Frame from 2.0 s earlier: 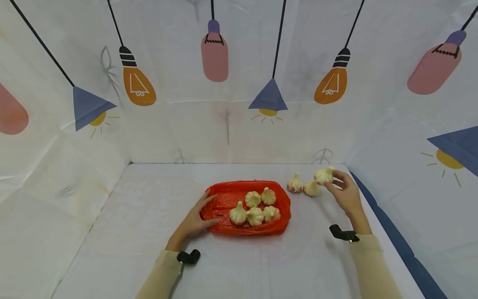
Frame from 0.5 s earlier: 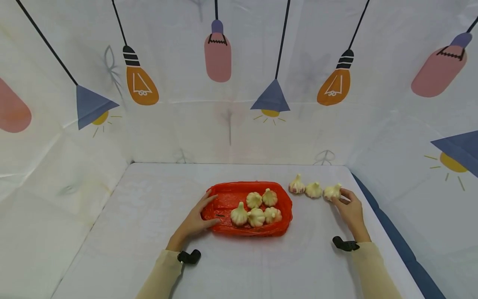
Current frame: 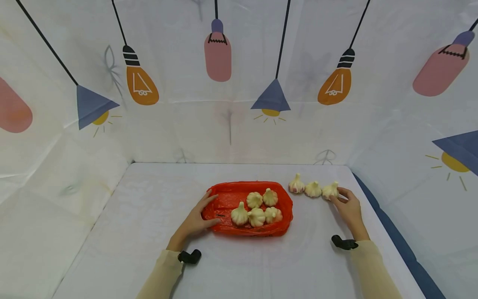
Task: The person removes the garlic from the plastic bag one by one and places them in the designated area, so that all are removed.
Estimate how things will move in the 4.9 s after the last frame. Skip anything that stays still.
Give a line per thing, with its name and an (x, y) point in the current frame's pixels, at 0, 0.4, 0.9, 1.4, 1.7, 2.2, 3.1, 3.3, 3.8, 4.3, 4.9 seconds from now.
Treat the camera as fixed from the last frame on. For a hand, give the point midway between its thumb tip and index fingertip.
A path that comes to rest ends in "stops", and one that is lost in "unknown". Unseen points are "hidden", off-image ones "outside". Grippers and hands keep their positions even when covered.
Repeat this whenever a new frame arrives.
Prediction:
right hand: (338, 193) (334, 192) (334, 191) (334, 191) (337, 191) (341, 195) (324, 189) (318, 189) (299, 188) (277, 192) (264, 190)

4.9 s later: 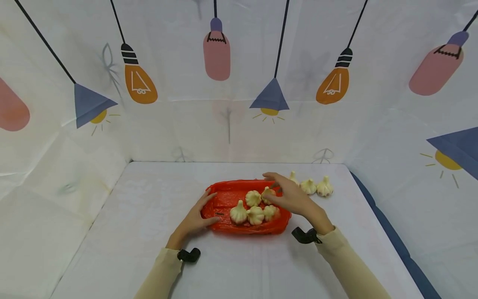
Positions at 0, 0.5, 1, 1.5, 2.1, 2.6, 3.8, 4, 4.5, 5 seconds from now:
white garlic bulb: (238, 213) (238, 213) (238, 213) (237, 213) (233, 213) (233, 213) (233, 213) (232, 211) (234, 205) (237, 199)
right hand: (263, 188) (249, 207) (243, 216) (236, 213) (231, 214) (231, 215) (230, 215) (230, 214) (233, 207) (237, 200)

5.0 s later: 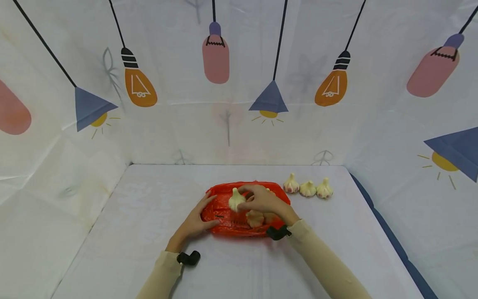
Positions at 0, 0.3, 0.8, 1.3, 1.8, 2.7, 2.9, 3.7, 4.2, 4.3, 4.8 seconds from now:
white garlic bulb: (237, 201) (239, 195) (249, 186) (261, 181) (275, 177) (319, 182) (325, 182) (336, 185) (340, 188) (340, 189) (343, 191)
right hand: (236, 202) (239, 194) (250, 185) (263, 180) (279, 176) (325, 181) (331, 183) (344, 185) (347, 189) stops

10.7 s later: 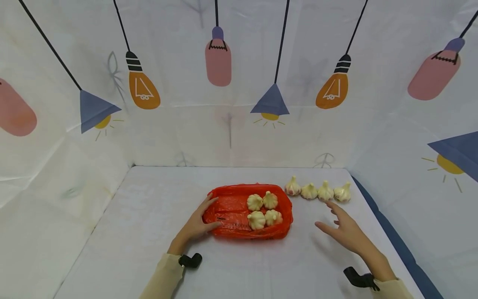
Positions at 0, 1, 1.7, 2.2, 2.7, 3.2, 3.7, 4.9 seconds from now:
white garlic bulb: (256, 220) (256, 220) (256, 220) (256, 220) (256, 220) (255, 220) (248, 221) (242, 217)
right hand: (322, 214) (293, 206) (270, 204) (263, 203) (255, 216) (255, 221) (246, 224) (243, 220)

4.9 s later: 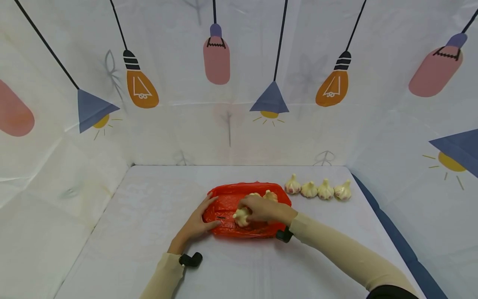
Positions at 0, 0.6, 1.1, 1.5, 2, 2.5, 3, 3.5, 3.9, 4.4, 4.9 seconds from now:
white garlic bulb: (242, 216) (244, 215) (248, 208) (256, 198) (276, 182) (294, 178) (297, 188) (296, 195) (295, 197) (297, 197) (298, 201)
right hand: (242, 219) (245, 218) (251, 209) (261, 199) (282, 182) (302, 180) (305, 192) (302, 199) (301, 201) stops

